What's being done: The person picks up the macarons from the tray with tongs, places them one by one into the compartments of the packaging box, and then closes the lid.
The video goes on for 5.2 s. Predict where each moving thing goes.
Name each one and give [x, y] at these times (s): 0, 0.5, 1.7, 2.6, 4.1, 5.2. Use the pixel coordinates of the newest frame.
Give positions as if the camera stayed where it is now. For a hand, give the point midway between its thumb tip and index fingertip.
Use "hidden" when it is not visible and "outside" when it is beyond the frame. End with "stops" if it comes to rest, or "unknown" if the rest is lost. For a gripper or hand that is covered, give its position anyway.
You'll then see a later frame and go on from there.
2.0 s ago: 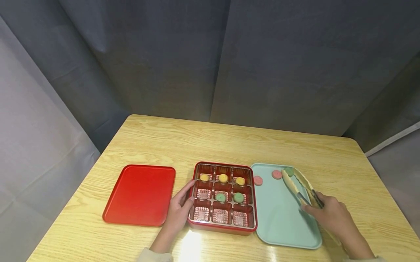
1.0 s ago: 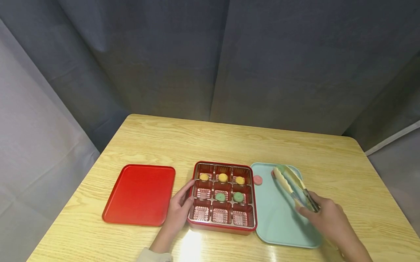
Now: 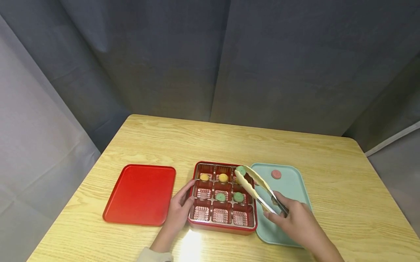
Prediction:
yellow-tipped metal tongs: [266, 199] [254, 203] [236, 210] [244, 206] [285, 197] [294, 199]
green macaron: [241, 171] [227, 176] [202, 194] stops
right hand: [272, 199] [261, 204] [244, 211] [252, 208] [289, 199] [300, 200]

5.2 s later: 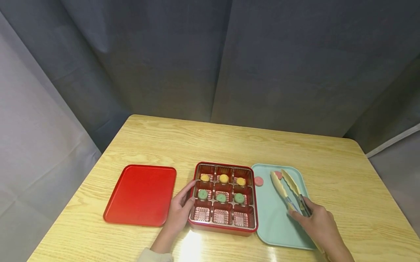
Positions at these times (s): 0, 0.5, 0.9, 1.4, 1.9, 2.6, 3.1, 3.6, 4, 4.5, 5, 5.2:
yellow-tipped metal tongs: [295, 200] [294, 200] [295, 201] [292, 205] [291, 209] [279, 223] [278, 231] [279, 234] [278, 231] [280, 226] [285, 219] [285, 216]
pink macaron: [278, 175] [278, 175] [278, 176] [273, 179] [268, 180] [248, 195] [245, 205] [243, 221] stops
right hand: [301, 201] [301, 201] [301, 202] [298, 205] [296, 212] [286, 225] [285, 234] [286, 235] [285, 234] [288, 229] [292, 221] [292, 219]

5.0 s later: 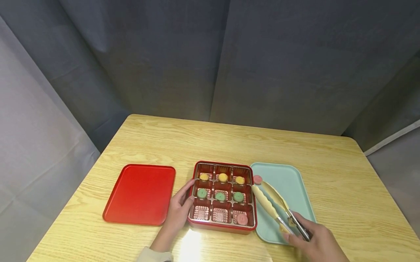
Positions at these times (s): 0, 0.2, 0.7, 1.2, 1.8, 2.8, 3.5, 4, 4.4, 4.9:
yellow-tipped metal tongs: [284, 217] [284, 214] [283, 207] [281, 204] [279, 204] [286, 208] [276, 217] [269, 224] [262, 229] [260, 232]
pink macaron: [258, 180] [258, 180] [258, 180] [258, 180] [259, 178] [262, 179] [248, 188] [238, 195] [230, 202] [220, 217]
right hand: [291, 219] [291, 217] [288, 210] [286, 206] [284, 205] [292, 211] [282, 220] [274, 225] [269, 230] [268, 233]

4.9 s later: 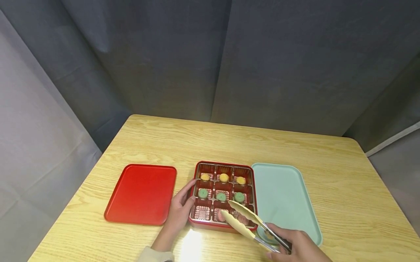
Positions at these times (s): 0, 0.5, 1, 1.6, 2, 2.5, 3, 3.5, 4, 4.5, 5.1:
yellow-tipped metal tongs: [261, 232] [264, 229] [279, 214] [317, 204] [337, 203] [343, 204] stops
right hand: [269, 233] [271, 229] [286, 217] [321, 205] [339, 203] [345, 203] [345, 203] [347, 205] [348, 205] [343, 198] [250, 194]

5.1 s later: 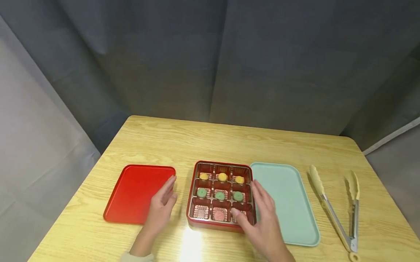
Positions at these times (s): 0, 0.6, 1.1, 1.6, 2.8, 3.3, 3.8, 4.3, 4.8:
red square box lid: [140, 194] [140, 194] [140, 194] [142, 194] [141, 188] [143, 176] [175, 158] [197, 156] [203, 155]
left hand: [183, 183] [142, 180] [125, 190] [129, 199] [127, 199] [128, 185] [160, 167] [179, 158] [184, 148]
right hand: [248, 192] [163, 211] [159, 209] [160, 210] [161, 199] [166, 186] [197, 170] [222, 164] [233, 171]

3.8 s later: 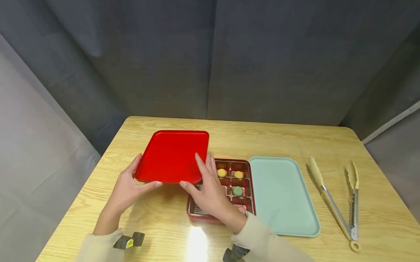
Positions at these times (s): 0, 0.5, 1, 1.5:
red square box lid: [173, 156] [195, 153] [200, 153] [205, 143]
left hand: [159, 166] [177, 156] [182, 146] [183, 140]
right hand: [195, 167] [220, 160] [230, 167] [244, 153]

